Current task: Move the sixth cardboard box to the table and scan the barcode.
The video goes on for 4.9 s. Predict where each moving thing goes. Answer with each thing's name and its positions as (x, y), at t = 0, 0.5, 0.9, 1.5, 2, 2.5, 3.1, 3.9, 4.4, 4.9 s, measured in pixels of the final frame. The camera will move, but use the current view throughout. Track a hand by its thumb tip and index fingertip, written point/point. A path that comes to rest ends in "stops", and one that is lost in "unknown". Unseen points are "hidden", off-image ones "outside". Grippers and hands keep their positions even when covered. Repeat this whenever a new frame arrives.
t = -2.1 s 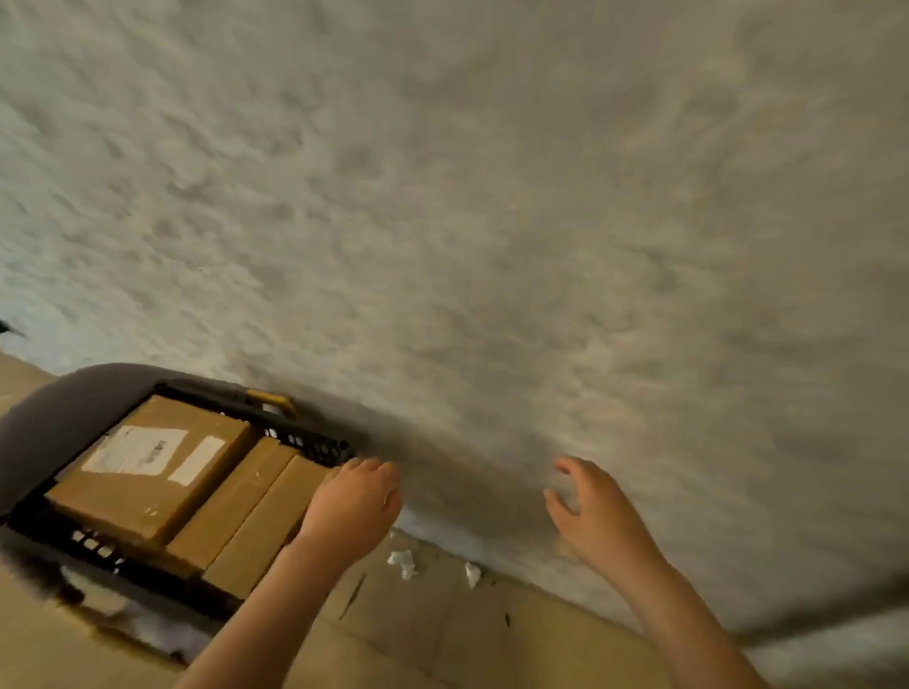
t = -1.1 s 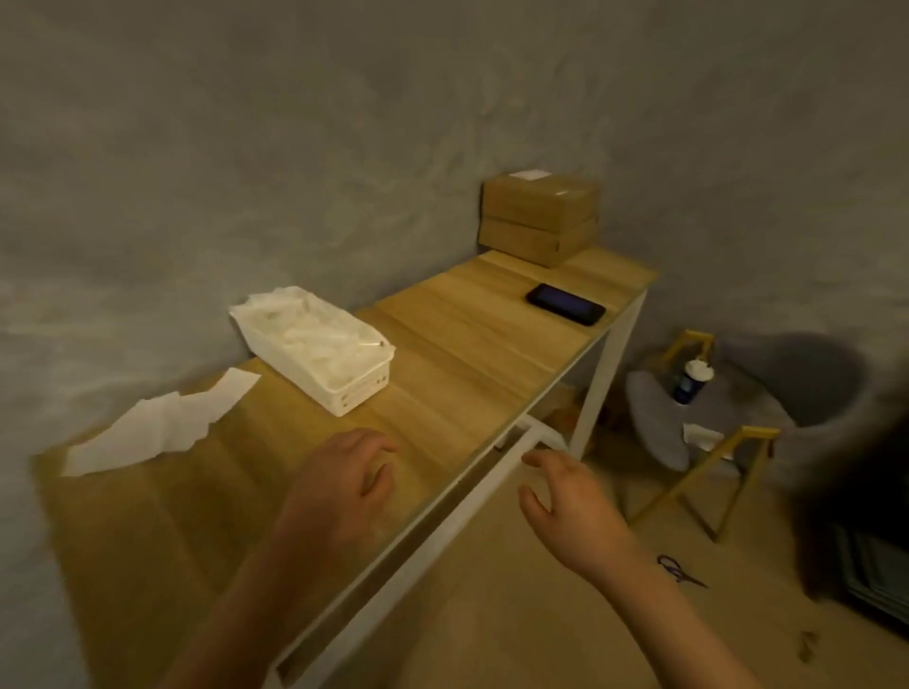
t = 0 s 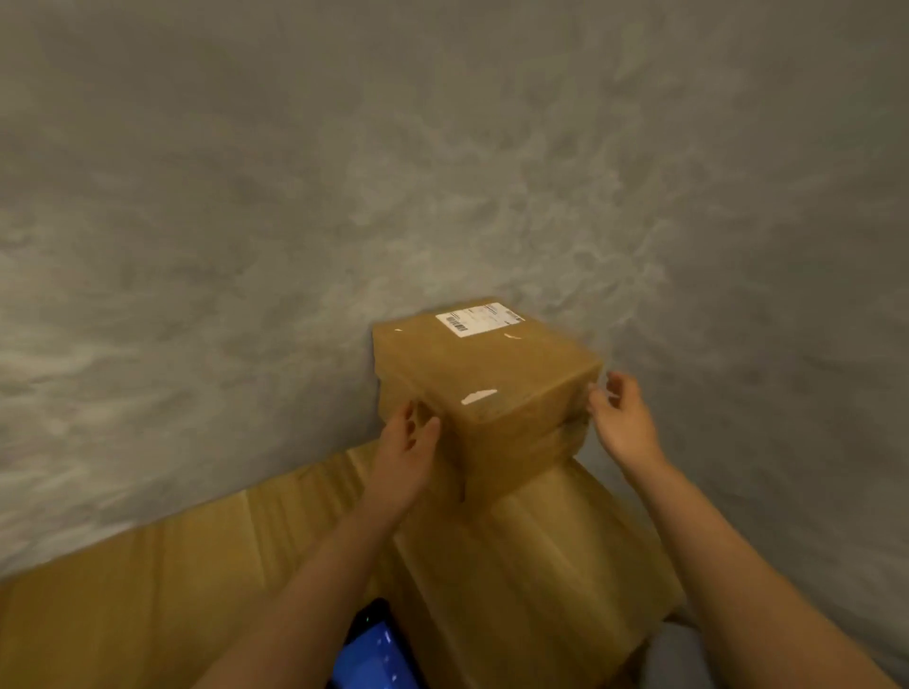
cardboard box with shipping label at its corner: (486, 369) (456, 381) (256, 476) (96, 654) (73, 646) (116, 604) (60, 618) stops
black handheld barcode scanner: (375, 656) (375, 656) (375, 656) (375, 656) (375, 656) (375, 656) outside (118, 631) outside outside
left hand: (437, 412)/(428, 392) (398, 409)/(379, 386) (60, 604)/(11, 551) outside outside outside/(128, 665) outside outside stops
right hand: (588, 381)/(606, 373) (563, 358)/(556, 360) (371, 460)/(384, 435) (234, 574)/(262, 528) (223, 500)/(247, 467) (347, 632)/(400, 561) outside/(382, 643) (48, 676)/(152, 609) outside outside

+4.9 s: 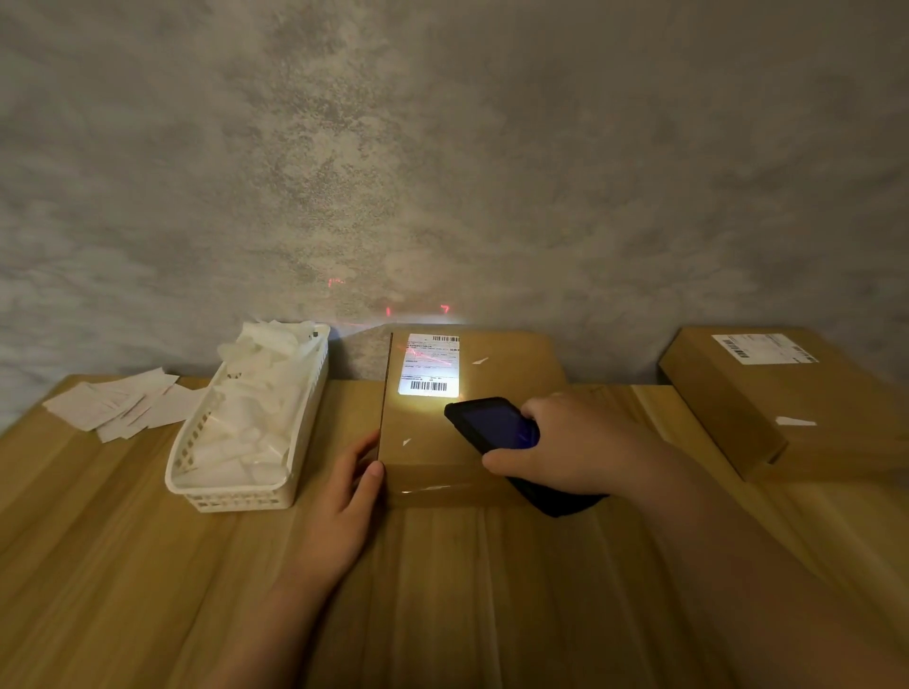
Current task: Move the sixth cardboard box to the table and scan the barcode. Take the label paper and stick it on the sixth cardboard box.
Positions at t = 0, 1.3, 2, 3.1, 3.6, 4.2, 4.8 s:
black handheld barcode scanner: (513, 448) (638, 463) (682, 556) (651, 519) stops
white adhesive label: hidden hidden hidden hidden hidden (127, 375) (411, 419)
left hand: (378, 462)/(383, 428) (378, 460)/(385, 428) (400, 485)/(396, 448) (107, 441)/(106, 426) (175, 411)/(177, 418) (141, 366)/(142, 359) (368, 441)/(372, 435)
right hand: (478, 457)/(519, 447) (599, 468)/(642, 448) (638, 567)/(693, 520) (329, 410)/(336, 384) (322, 415)/(328, 388) (353, 402)/(353, 380) (447, 405)/(421, 414)

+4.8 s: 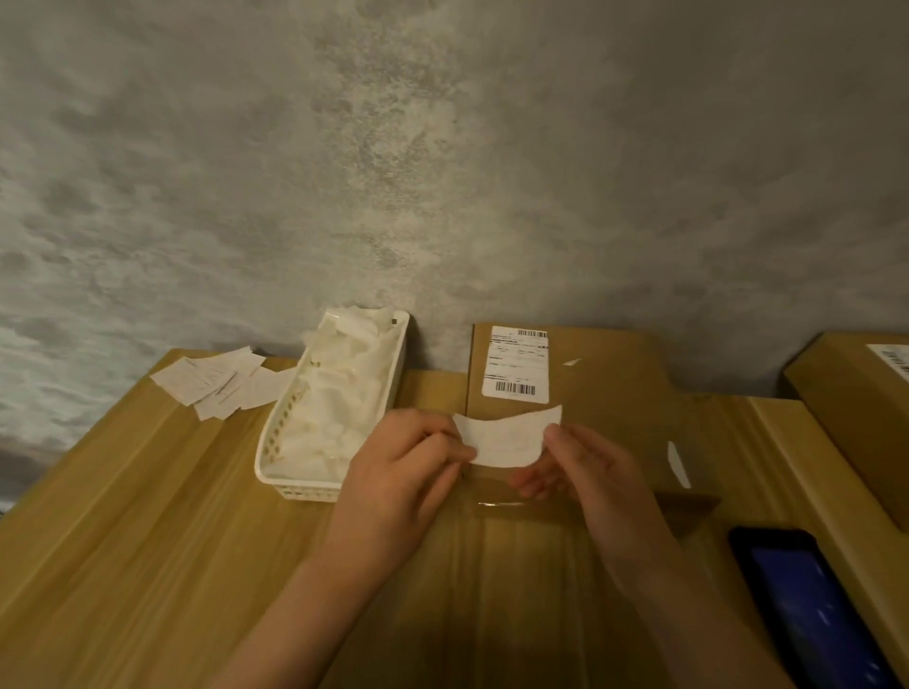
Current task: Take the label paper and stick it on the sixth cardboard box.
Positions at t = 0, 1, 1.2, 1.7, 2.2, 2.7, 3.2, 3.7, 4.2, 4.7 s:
white adhesive label: (507, 438) (551, 454) (544, 479) (542, 487) (544, 490) (556, 449) (513, 494) (514, 410) (549, 402) (557, 410)
white label backing paper: hidden hidden hidden hidden hidden hidden hidden (392, 426) (295, 440) hidden
left hand: (458, 458)/(461, 450) (474, 456)/(488, 474) (464, 446)/(482, 458) (468, 461)/(481, 476) (479, 478)/(482, 493) (525, 473)/(532, 477) (515, 466)/(521, 470) (332, 424)/(330, 438) (271, 427)/(274, 444) (274, 420)/(255, 413)
right hand: (552, 429)/(519, 433) (590, 465)/(580, 450) (581, 475)/(572, 468) (584, 474)/(573, 478) (584, 476)/(575, 481) (536, 481)/(542, 480) (514, 475)/(515, 484) (570, 396)/(560, 409) (577, 379)/(568, 390) (580, 392)/(575, 398)

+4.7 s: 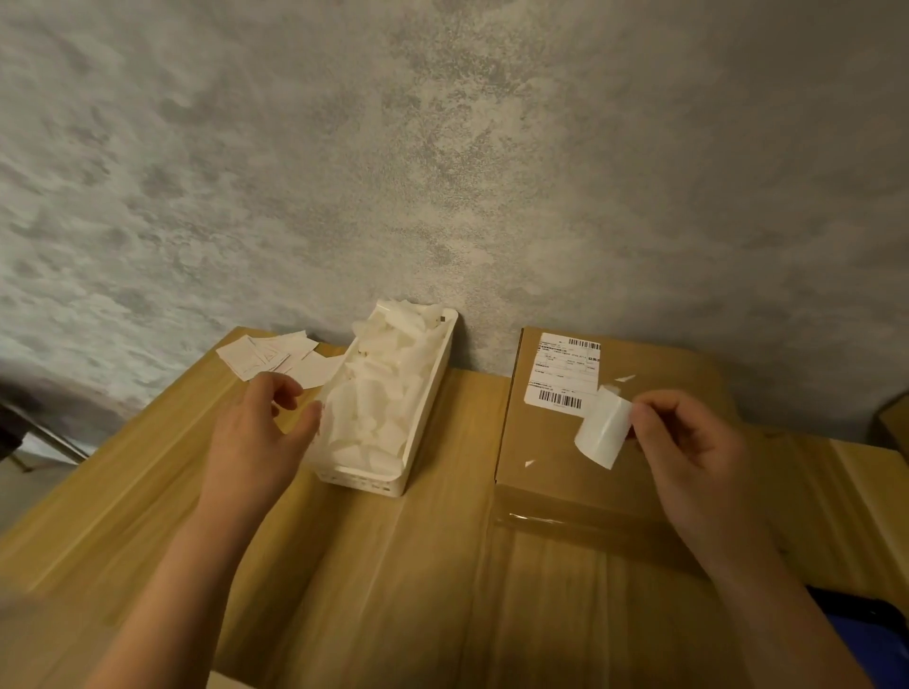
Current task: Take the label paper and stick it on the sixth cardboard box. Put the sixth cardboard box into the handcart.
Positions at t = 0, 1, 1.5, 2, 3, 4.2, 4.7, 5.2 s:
cardboard box with shipping label at its corner: (618, 438) (618, 438) (618, 438) (618, 438) (618, 438) (601, 424) (22, 604) outside
white adhesive label: (604, 428) (631, 472) (631, 471) (620, 475) (629, 480) (590, 549) outside outside
left hand: (318, 404)/(302, 395) (563, 464)/(570, 450) (578, 469)/(594, 436) (578, 470)/(592, 438) (577, 469)/(591, 440) (415, 428)/(474, 438) unknown
right hand: (632, 412)/(625, 417) (699, 512)/(673, 495) (682, 506)/(669, 495) (655, 489)/(641, 460) (678, 490)/(671, 465) (718, 563)/(766, 483) unknown

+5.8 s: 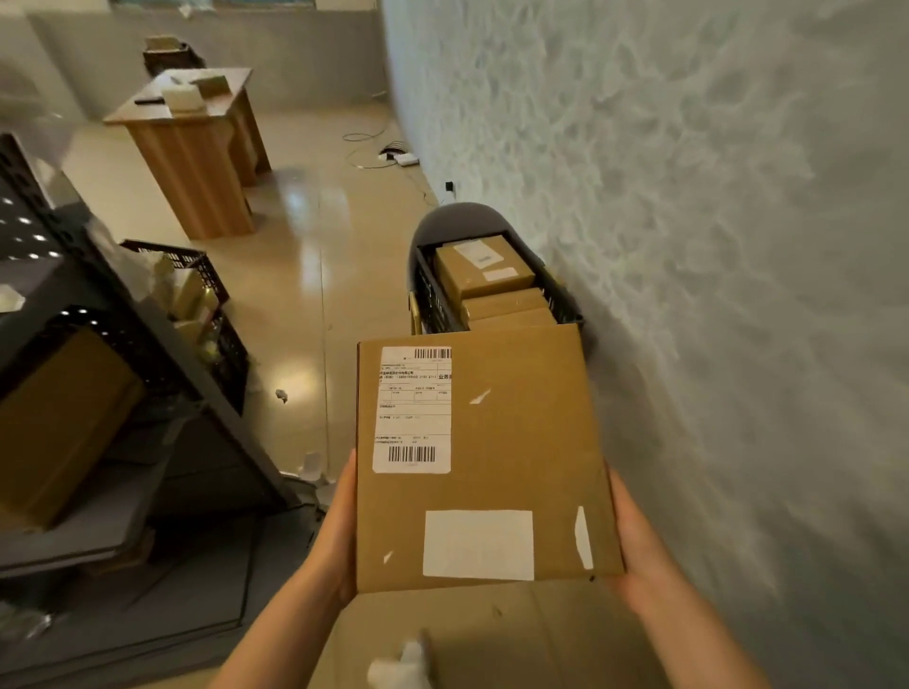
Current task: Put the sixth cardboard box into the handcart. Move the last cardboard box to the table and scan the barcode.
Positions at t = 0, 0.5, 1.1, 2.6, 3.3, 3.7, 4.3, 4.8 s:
cardboard box with shipping label at its corner: (481, 460) (473, 291) (506, 271) (509, 251) hidden hidden hidden hidden
white adhesive label: (479, 544) (472, 345) (510, 308) (517, 271) hidden hidden hidden hidden
left hand: (375, 447)/(418, 463) (404, 286)/(432, 297) (454, 274)/(462, 284) (506, 249)/(513, 246) outside unknown
right hand: (595, 452)/(553, 468) (544, 301)/(521, 319) (557, 275)/(549, 281) (594, 289)/(613, 288) outside unknown

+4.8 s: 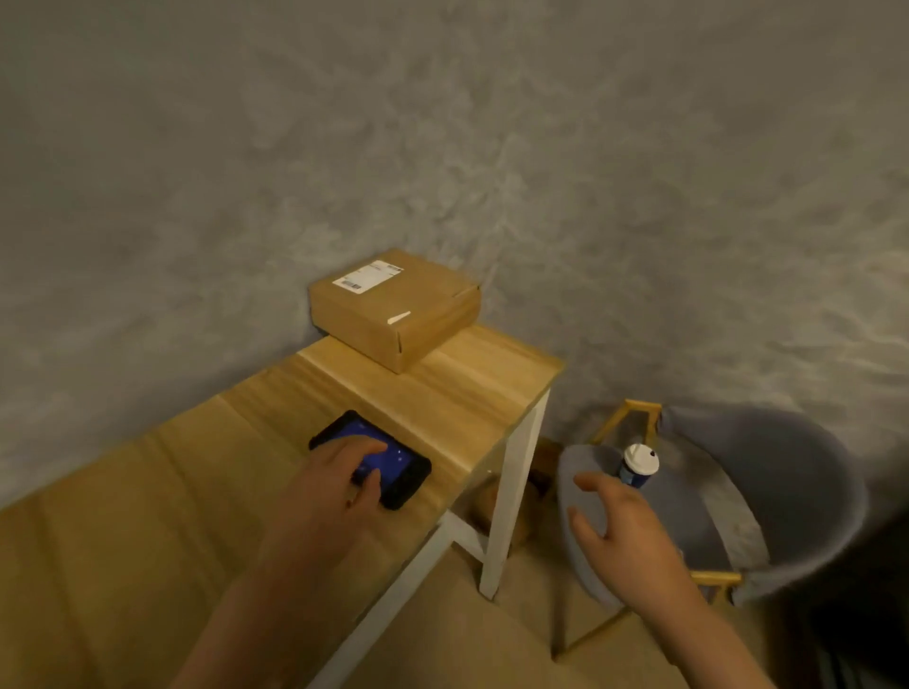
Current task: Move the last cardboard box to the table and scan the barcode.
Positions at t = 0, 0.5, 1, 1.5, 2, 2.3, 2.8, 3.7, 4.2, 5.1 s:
cardboard box with shipping label along its side: (395, 305) (395, 305) (412, 306) (409, 315) (273, 372) (164, 451) (129, 488) (117, 495) stops
black handheld barcode scanner: (375, 457) (375, 457) (375, 457) (375, 457) (375, 457) (375, 457) (375, 457) (368, 455) (311, 422) (189, 531)
left hand: (372, 476)/(380, 450) (366, 341)/(362, 319) (347, 286)/(318, 282) (324, 306)/(328, 309) (143, 424)/(152, 401) (9, 547)/outside outside outside outside outside
right hand: (567, 506)/(569, 473) (504, 348)/(504, 334) (450, 298)/(469, 293) (457, 295)/(463, 282) (341, 323)/(337, 308) (241, 379)/(243, 368) (232, 393)/(235, 383) (334, 490)/(356, 437) (261, 455)/(289, 389) (126, 594)/(154, 520)

